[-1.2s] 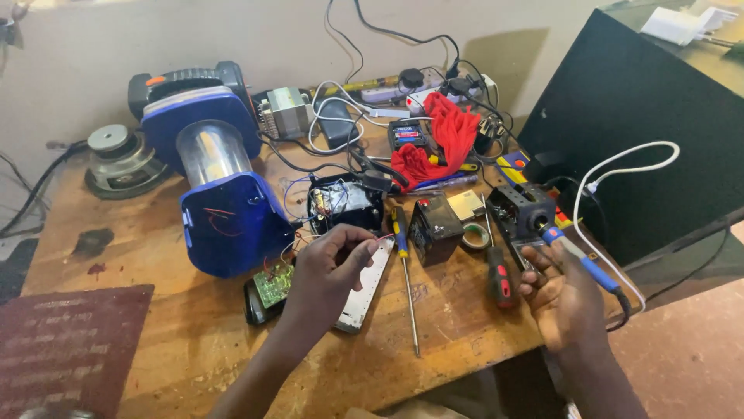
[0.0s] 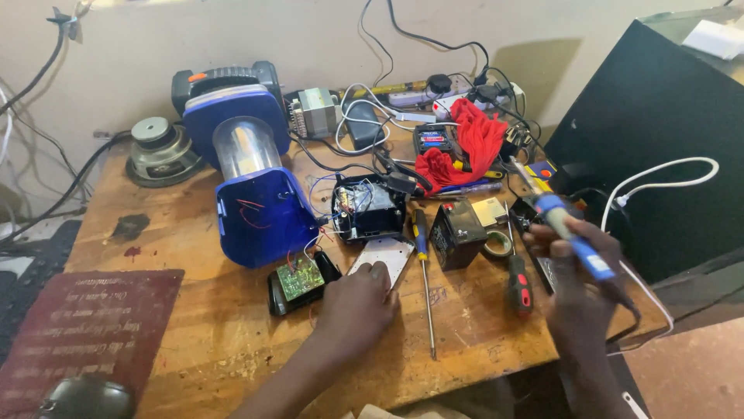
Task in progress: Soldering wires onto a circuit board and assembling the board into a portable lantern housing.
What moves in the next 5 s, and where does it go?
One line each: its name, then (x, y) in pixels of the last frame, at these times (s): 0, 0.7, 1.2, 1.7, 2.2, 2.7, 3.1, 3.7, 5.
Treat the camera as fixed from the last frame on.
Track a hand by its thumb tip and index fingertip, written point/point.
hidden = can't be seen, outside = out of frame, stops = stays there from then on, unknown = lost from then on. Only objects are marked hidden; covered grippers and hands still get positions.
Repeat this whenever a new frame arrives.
blue soldering iron: (560, 221) (489, 220) (478, 235) (417, 262) (455, 259) (418, 272) (431, 270) (444, 285) (441, 320)
black battery: (457, 233) (454, 237) (424, 271) (386, 294) (355, 313) (355, 313) hidden hidden hidden
white rectangular circuit board: (379, 265) (372, 268) (357, 276) (356, 277) (360, 282) (360, 286) (371, 290) stops
thin red wire: hidden hidden (346, 310) (339, 322) (352, 319) (344, 287) (357, 283) (366, 292) (357, 289)
left hand: (393, 291)/(382, 290) (380, 303)/(370, 301) (356, 307)/(345, 307) (351, 312)/(340, 313) (360, 316)/(355, 320) (342, 289)/(340, 292) (353, 286)/(354, 283) (368, 299)/(361, 292) (352, 291)/(346, 287)
right hand: (558, 245)/(569, 223) (446, 252)/(486, 215) (441, 271)/(479, 234) (379, 298)/(413, 267) (429, 288)/(457, 265) (406, 294)/(420, 286) (417, 292)/(438, 284) (448, 304)/(455, 297) (448, 329)/(454, 326)

